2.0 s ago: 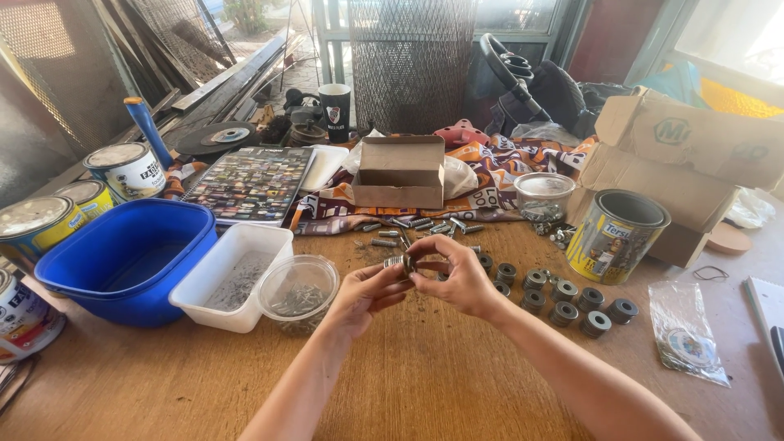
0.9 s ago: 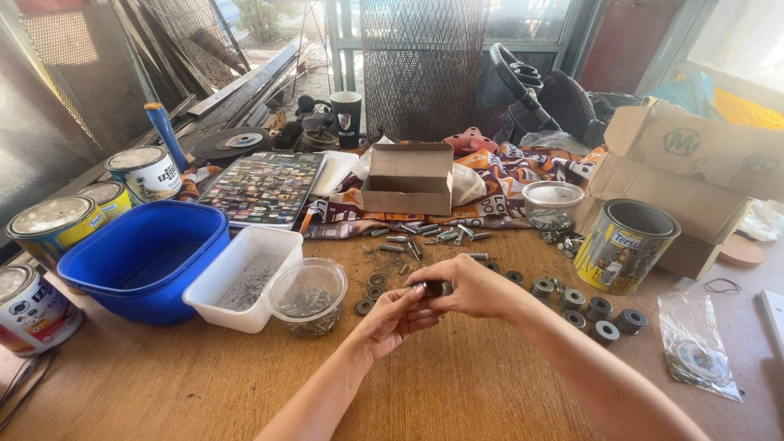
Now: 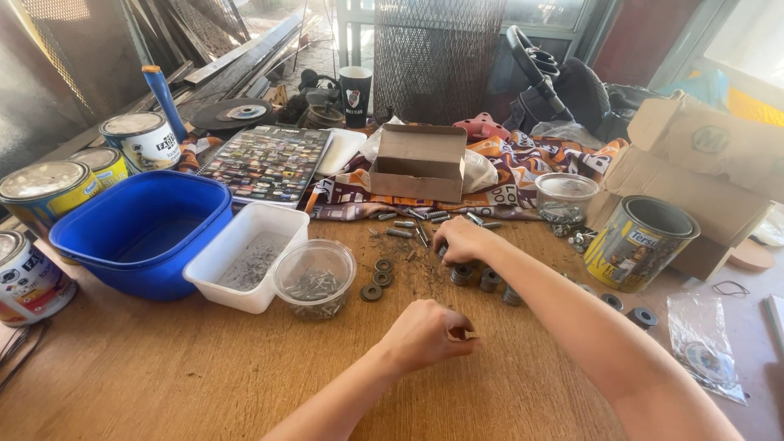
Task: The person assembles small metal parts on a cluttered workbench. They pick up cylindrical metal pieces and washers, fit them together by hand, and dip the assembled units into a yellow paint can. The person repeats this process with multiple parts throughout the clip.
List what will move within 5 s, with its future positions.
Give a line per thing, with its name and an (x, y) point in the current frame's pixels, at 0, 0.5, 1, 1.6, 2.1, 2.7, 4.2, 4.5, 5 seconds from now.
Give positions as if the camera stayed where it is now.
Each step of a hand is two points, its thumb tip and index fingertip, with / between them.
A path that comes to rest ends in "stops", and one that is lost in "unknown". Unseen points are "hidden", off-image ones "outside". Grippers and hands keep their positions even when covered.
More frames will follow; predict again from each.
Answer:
stack of metal washers: hidden hidden hidden hidden (418, 244) (399, 237) (399, 232) (400, 232) (387, 229)
left hand: (481, 344)/(470, 336) (482, 348)/(470, 341) (481, 311)/(456, 327) (430, 263)/(419, 289) (413, 248)/(422, 256) (397, 241)/(399, 233) (388, 229)/(395, 235) (390, 231)/(397, 236) (385, 228)/(384, 225)
right hand: (445, 266)/(436, 254) (437, 262)/(431, 243) (373, 301)/(363, 281) (393, 288)/(390, 266) (418, 260)/(415, 232) (409, 262)/(402, 245) (407, 234)/(408, 202) (396, 247)/(396, 213) (408, 213)/(392, 227)

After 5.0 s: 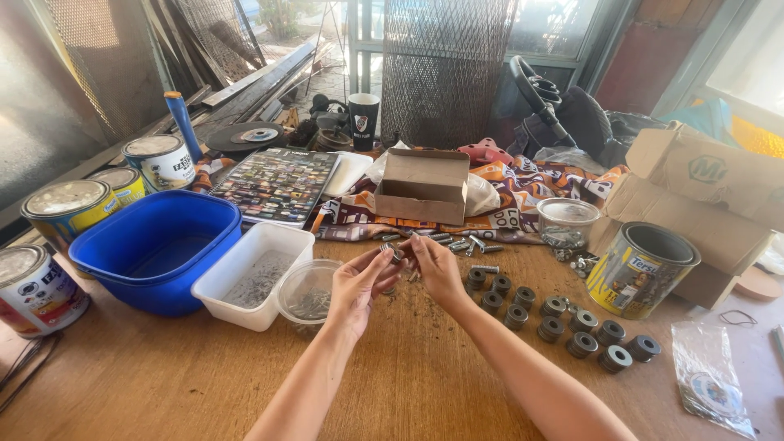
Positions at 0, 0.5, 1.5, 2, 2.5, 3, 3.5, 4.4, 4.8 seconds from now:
yellow open paint can: (642, 269) (642, 269) (642, 269) (642, 269) (623, 260) (600, 238) (553, 258) (477, 332) (476, 323)
stack of metal washers: (393, 252) (396, 254) (398, 255) (405, 265) (414, 274) (412, 273) stops
left hand: (391, 251)/(390, 248) (397, 250)/(395, 244) (391, 254)/(395, 253) (406, 263)/(406, 259) (413, 275)/(416, 269) (414, 276)/(418, 269) (415, 273)/(419, 267) (415, 270)/(416, 267) (416, 265)/(412, 260)
right hand: (414, 236)/(398, 250) (381, 297)/(393, 285) (402, 265)/(395, 235) (491, 254)/(490, 228) (624, 266)/(632, 251) (610, 291)/(597, 284) (568, 318)/(546, 302) (495, 370)/(486, 348) (481, 315)/(465, 314)

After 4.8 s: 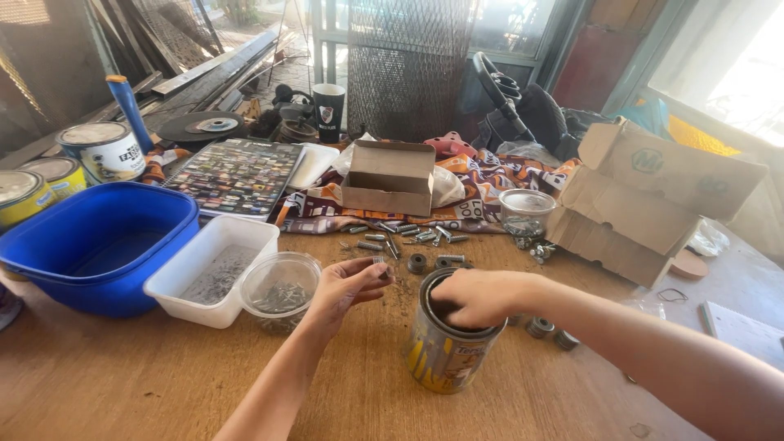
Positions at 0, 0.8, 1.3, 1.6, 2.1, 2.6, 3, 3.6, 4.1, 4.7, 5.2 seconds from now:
stack of metal washers: (383, 267) (387, 268) (387, 270) (387, 270) (392, 268) (385, 258) (398, 218) (426, 217) (465, 242) (456, 234) (451, 238)
small silver bolt: hidden hidden hidden (426, 269) (546, 217) (662, 227) (625, 269) (589, 261) stops
left hand: (386, 265)/(382, 260) (391, 269)/(387, 262) (391, 269)/(388, 264) (392, 269)/(388, 264) (398, 267)/(391, 260) (391, 260)/(384, 250) (400, 214)/(390, 211) (431, 220)/(426, 211) (468, 262)/(465, 237) (461, 255)/(455, 227) (455, 258)/(453, 229)
right hand: (452, 314)/(437, 314) (453, 315)/(437, 311) (452, 312)/(436, 305) (456, 279)/(445, 276) (489, 246)/(476, 232) (641, 234)/(637, 234) (600, 281)/(594, 267) (556, 254)/(556, 246) (464, 270)/(469, 229) (476, 257)/(474, 229) (448, 298)/(447, 293)

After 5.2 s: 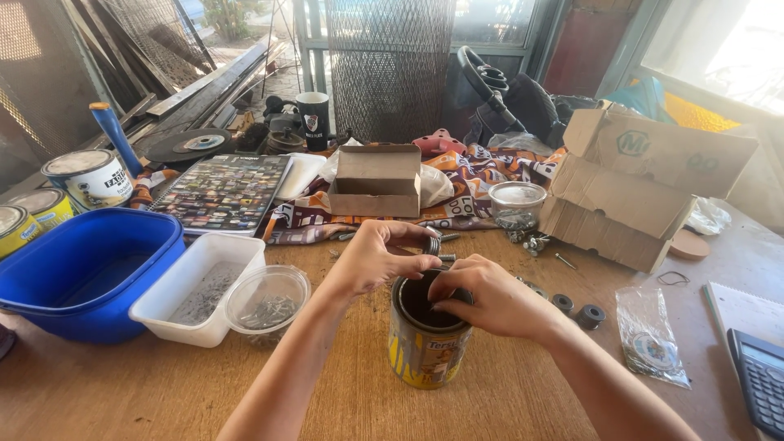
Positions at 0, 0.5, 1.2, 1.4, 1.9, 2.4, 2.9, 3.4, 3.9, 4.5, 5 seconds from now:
stack of metal washers: (432, 245) (432, 244) (450, 250) (452, 252) (430, 234) (430, 236) (445, 242) (448, 246) (427, 246) (442, 245) (447, 247)
left hand: (437, 266)/(435, 235) (436, 264)/(434, 235) (453, 274)/(453, 240) (456, 277)/(455, 244) (436, 255)/(431, 227) (437, 257)/(431, 230) (452, 265)/(445, 234) (453, 268)/(447, 236) (436, 264)/(431, 235) (447, 267)/(444, 238) (450, 266)/(446, 241)
right hand: (434, 307)/(433, 301) (432, 307)/(428, 302) (445, 280)/(453, 236) (446, 276)/(453, 241) (444, 303)/(439, 280) (441, 307)/(438, 294) (452, 278)/(454, 239) (446, 270)/(449, 233) (443, 297)/(439, 279) (443, 276)/(449, 235) (449, 269)/(457, 235)

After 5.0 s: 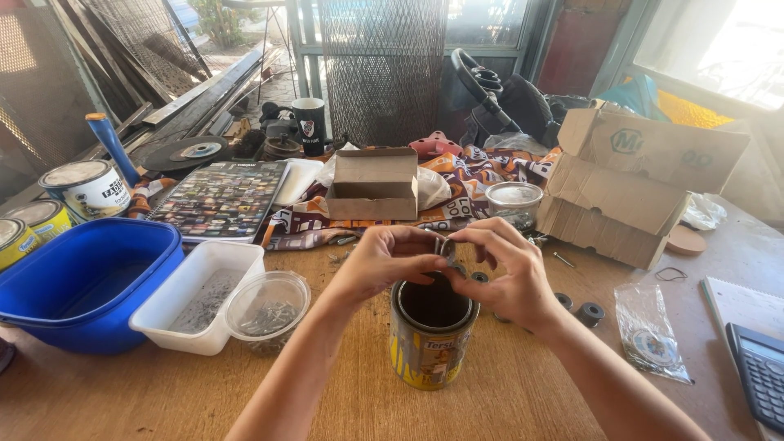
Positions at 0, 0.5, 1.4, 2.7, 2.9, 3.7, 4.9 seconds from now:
stack of metal washers: (589, 315) (589, 315) (589, 315) (578, 312) (576, 306) (581, 298) (427, 246)
left hand: (445, 266)/(441, 241) (432, 251)/(425, 229) (409, 239)/(404, 217) (420, 265)/(421, 241) (416, 262)/(417, 238) (424, 262)/(425, 234) (430, 235)/(439, 237)
right hand: (445, 269)/(451, 235) (439, 303)/(436, 279) (463, 252)/(475, 220) (573, 323)/(564, 295) (571, 324)/(560, 304) (579, 320)/(571, 305) (437, 247)/(421, 227)

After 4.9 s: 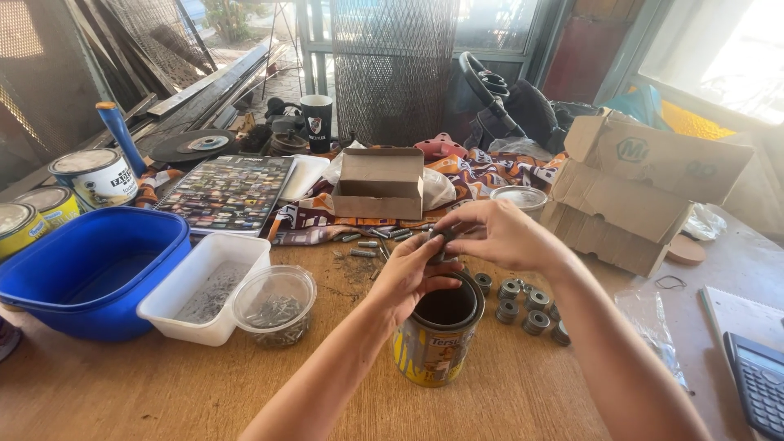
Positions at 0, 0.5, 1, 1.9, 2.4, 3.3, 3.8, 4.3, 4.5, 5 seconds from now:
stack of metal washers: (437, 246) (438, 242) (416, 236) (436, 239) (420, 235) (432, 246) (419, 240) (416, 239) (414, 239) (424, 246)
left hand: (439, 236)/(447, 238) (436, 237)/(451, 237) (416, 229)/(426, 227) (434, 238)/(437, 235) (422, 229)/(426, 227) (436, 242)/(439, 240) (421, 244)/(429, 232) (416, 239)/(420, 229) (420, 238)/(421, 229) (433, 247)/(434, 238)
right hand: (447, 247)/(431, 227) (450, 240)/(448, 227) (450, 279)/(440, 259) (447, 239)/(446, 231) (453, 240)/(450, 236) (441, 248)/(445, 246) (455, 229)/(455, 223) (458, 236)/(455, 228) (442, 280)/(437, 269) (437, 252)/(436, 248)

